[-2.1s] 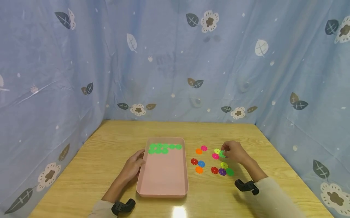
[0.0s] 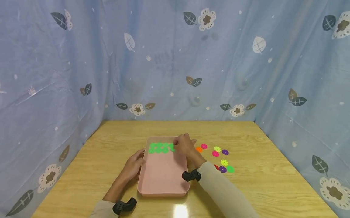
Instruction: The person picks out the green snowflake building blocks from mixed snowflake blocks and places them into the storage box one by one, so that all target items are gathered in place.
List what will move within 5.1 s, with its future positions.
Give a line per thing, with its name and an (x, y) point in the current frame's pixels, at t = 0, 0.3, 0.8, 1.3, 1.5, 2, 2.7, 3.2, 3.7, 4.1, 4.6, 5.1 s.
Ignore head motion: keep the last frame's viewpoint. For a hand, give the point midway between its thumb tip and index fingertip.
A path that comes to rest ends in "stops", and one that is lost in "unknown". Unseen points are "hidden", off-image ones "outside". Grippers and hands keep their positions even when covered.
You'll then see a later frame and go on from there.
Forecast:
right hand: (174, 147) (175, 150) (174, 151) (174, 150) (175, 147) (178, 138) (195, 136) (207, 141) (218, 150) (228, 161) (230, 170) (233, 170)

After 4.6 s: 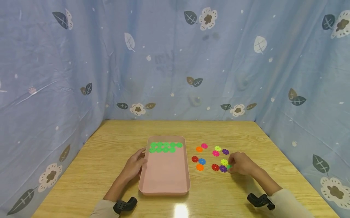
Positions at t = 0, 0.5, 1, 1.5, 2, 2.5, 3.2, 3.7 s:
green snowflake block: (230, 168) (232, 167) (230, 163) (210, 152) (192, 146) (181, 145) (179, 150) (179, 150)
right hand: (230, 170) (233, 170) (232, 162) (213, 152) (195, 146) (183, 144) (181, 148) (186, 146)

